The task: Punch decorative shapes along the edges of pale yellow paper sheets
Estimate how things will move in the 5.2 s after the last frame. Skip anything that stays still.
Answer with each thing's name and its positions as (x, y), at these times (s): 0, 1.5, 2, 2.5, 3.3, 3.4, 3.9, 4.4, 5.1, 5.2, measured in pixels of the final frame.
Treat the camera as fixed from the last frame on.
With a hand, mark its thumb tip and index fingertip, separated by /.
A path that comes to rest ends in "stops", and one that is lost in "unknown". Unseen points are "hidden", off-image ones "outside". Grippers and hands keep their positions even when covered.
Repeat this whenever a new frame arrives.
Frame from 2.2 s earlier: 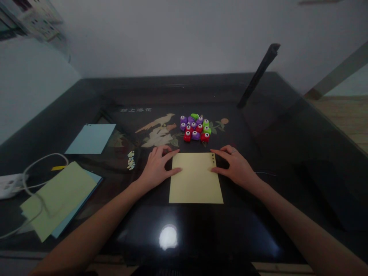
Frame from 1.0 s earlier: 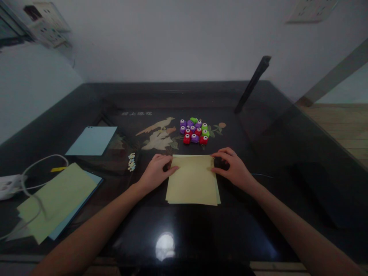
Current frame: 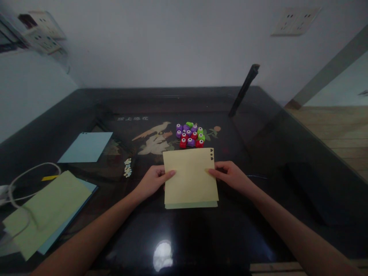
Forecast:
green craft punch: (201, 137) (227, 151) (221, 164) (219, 164) (217, 167) stops
right hand: (208, 170)/(211, 178) (227, 152)/(227, 149) (223, 165)/(220, 159) (220, 165)/(216, 160) (217, 170)/(215, 163) (216, 171)/(214, 164) stops

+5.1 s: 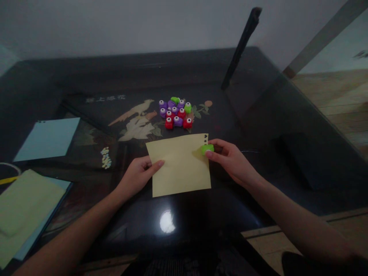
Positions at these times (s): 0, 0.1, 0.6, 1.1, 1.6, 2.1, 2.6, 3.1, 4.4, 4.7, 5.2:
pale yellow paper sheet: (179, 165) (180, 164) (191, 167) stops
green craft punch: (208, 150) (209, 149) (224, 152) (220, 153) (219, 152) (220, 152) (220, 153) (219, 153) (217, 152) (218, 152) (228, 147)
left hand: (164, 164)/(166, 166) (164, 163)/(166, 166) (177, 165)/(174, 173) (176, 166)/(171, 176) stops
right hand: (203, 154)/(204, 147) (204, 153)/(205, 146) (218, 153)/(217, 148) (215, 157)/(214, 150) (214, 156)/(214, 151) (214, 156)/(215, 151) (214, 156)/(215, 151) (214, 156)/(215, 151) (213, 155)/(212, 149) (213, 158)/(213, 150) (223, 152)/(219, 146)

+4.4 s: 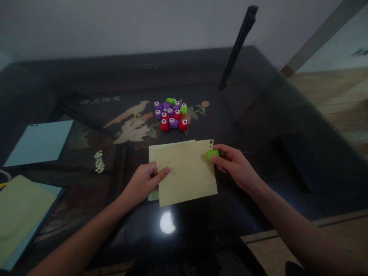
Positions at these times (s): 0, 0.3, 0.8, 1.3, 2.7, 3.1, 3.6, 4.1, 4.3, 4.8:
pale yellow paper sheet: (186, 172) (185, 172) (185, 171) (184, 170) (176, 162) (181, 166) (184, 168) (185, 169) (183, 167) (192, 168)
green craft punch: (212, 155) (212, 155) (221, 151) (225, 146) (214, 103) (205, 102) stops
left hand: (170, 170)/(166, 180) (170, 170)/(164, 180) (170, 169)/(164, 178) (169, 167)/(166, 174) (160, 162)/(165, 165) (165, 165)/(167, 169) (167, 168)/(169, 172) (169, 169)/(171, 173) (166, 167)/(167, 172) (170, 172)/(170, 180)
right hand: (209, 158)/(208, 152) (208, 161)/(209, 152) (218, 155)/(215, 148) (226, 149)/(222, 140) (211, 102)/(212, 100) (204, 100)/(206, 95) (203, 102)/(202, 98) (200, 102)/(200, 97) (204, 100)/(204, 97) (211, 155)/(209, 145)

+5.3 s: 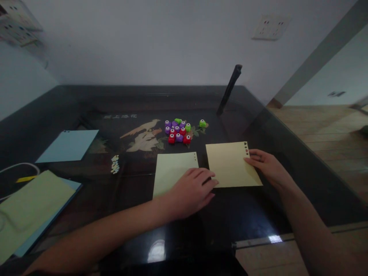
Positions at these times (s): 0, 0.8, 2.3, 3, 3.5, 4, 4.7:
pale yellow paper sheet: (232, 164) (228, 169) stops
left hand: (212, 195)/(217, 185) (218, 207)/(223, 186) (178, 175)/(186, 168) (155, 173)/(158, 159) (153, 172)/(157, 158) (150, 164)/(152, 151) (164, 170)/(165, 152)
right hand: (243, 159)/(243, 154) (242, 164)/(241, 155) (234, 157)/(232, 154) (204, 167)/(203, 160) (200, 168)/(197, 161) (199, 166)/(196, 160) (190, 167)/(187, 149)

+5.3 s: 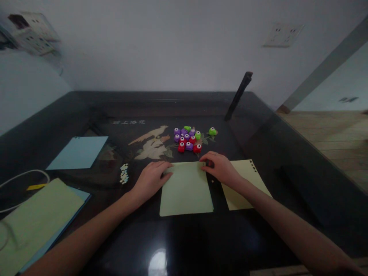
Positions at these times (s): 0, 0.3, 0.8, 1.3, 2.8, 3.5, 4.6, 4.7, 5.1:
pale green paper sheet: (186, 187) (186, 187) (188, 184) (185, 180) (185, 181) (186, 180) (183, 193) stops
purple craft punch: (177, 138) (177, 138) (177, 138) (177, 138) hidden (215, 148) (215, 177) stops
left hand: (170, 173)/(172, 168) (171, 170)/(171, 168) (173, 168)/(173, 166) (175, 169)/(176, 173) (177, 171)/(177, 175) (176, 171)/(176, 174) (173, 183)/(173, 188) stops
right hand: (203, 167)/(200, 163) (203, 165)/(198, 162) (203, 164)/(210, 167) (203, 168)/(206, 168) (174, 138)/(175, 137) (209, 153)/(213, 144) (215, 175)/(210, 172) stops

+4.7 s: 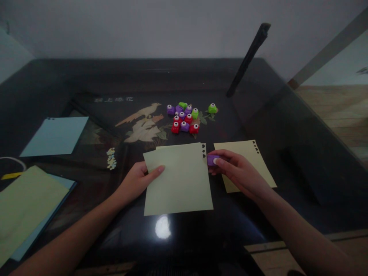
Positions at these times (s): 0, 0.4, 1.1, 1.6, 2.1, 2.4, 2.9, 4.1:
pale green paper sheet: (178, 178) (178, 178) (179, 180) (180, 180) (189, 173) (190, 177) stops
purple craft punch: (213, 160) (212, 160) (210, 163) (208, 163) (221, 158) (219, 161) stops
left hand: (166, 168)/(167, 172) (166, 168)/(167, 173) (167, 170)/(169, 175) (168, 170)/(168, 175) (177, 166)/(175, 174) (181, 168)/(179, 175) (177, 168)/(176, 175) (176, 170)/(175, 179)
right hand: (213, 160)/(208, 156) (212, 160)/(207, 157) (208, 166)/(206, 158) (206, 168)/(205, 158) (217, 163)/(216, 153) (216, 164)/(214, 155) (214, 164)/(213, 156) (214, 165)/(213, 158)

